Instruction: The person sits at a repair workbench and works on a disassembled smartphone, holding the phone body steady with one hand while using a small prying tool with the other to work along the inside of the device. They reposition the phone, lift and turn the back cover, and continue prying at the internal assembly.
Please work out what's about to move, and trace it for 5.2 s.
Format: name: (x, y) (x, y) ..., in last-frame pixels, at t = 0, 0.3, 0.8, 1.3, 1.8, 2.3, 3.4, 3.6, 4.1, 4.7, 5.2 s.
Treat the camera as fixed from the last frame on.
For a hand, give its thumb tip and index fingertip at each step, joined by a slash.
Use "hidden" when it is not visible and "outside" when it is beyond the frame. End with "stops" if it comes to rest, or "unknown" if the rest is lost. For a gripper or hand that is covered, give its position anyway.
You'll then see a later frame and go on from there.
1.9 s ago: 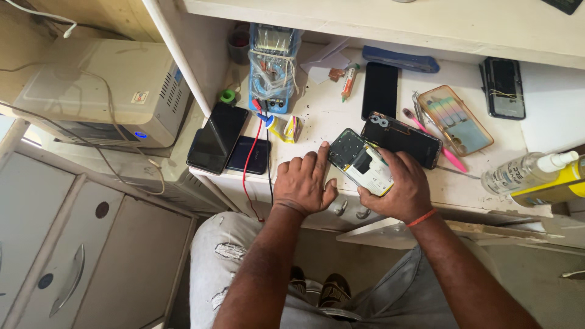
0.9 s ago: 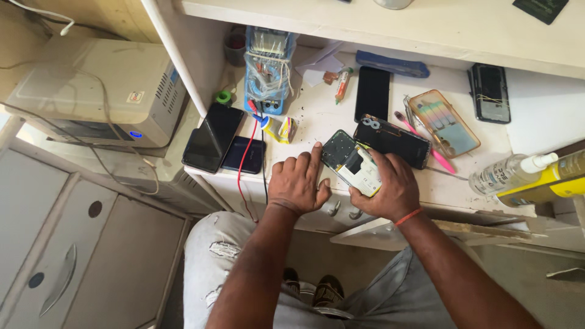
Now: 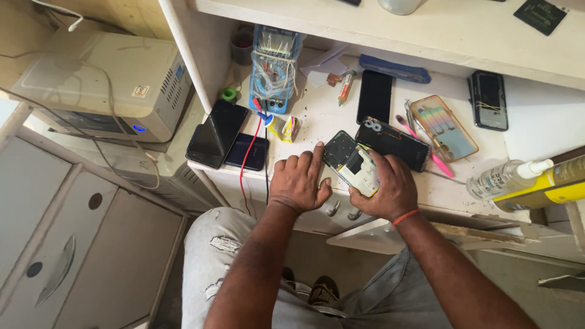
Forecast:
small yellow-green screwdriver: hidden hidden hidden hidden (365, 146) (382, 157) (381, 142) (362, 138) (352, 134) stops
left hand: (327, 181)/(318, 142) (326, 181)/(317, 142) (327, 182)/(318, 143) (327, 181)/(316, 143) (322, 169)/(313, 143) (319, 164)/(312, 156) stops
right hand: (353, 188)/(371, 151) (353, 188)/(370, 152) (353, 188)/(370, 147) (353, 189)/(366, 153) (350, 189)/(359, 152) (394, 172)/(397, 161) (386, 135)/(401, 118) (369, 127)/(375, 120) (347, 138)/(354, 111) (351, 137)/(363, 110) (351, 140)/(364, 113)

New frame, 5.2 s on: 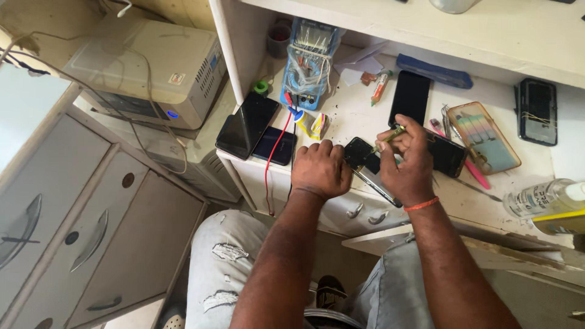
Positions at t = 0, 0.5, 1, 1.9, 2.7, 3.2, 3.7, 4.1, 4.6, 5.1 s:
right hand: (383, 144)/(400, 117) (381, 145)/(400, 115) (371, 144)/(386, 116) (379, 143)/(391, 116) (380, 144)/(399, 114) (385, 141)/(398, 113) (376, 145)/(392, 115) (382, 142)/(399, 113) (380, 142)/(400, 112) (387, 142)/(404, 115)

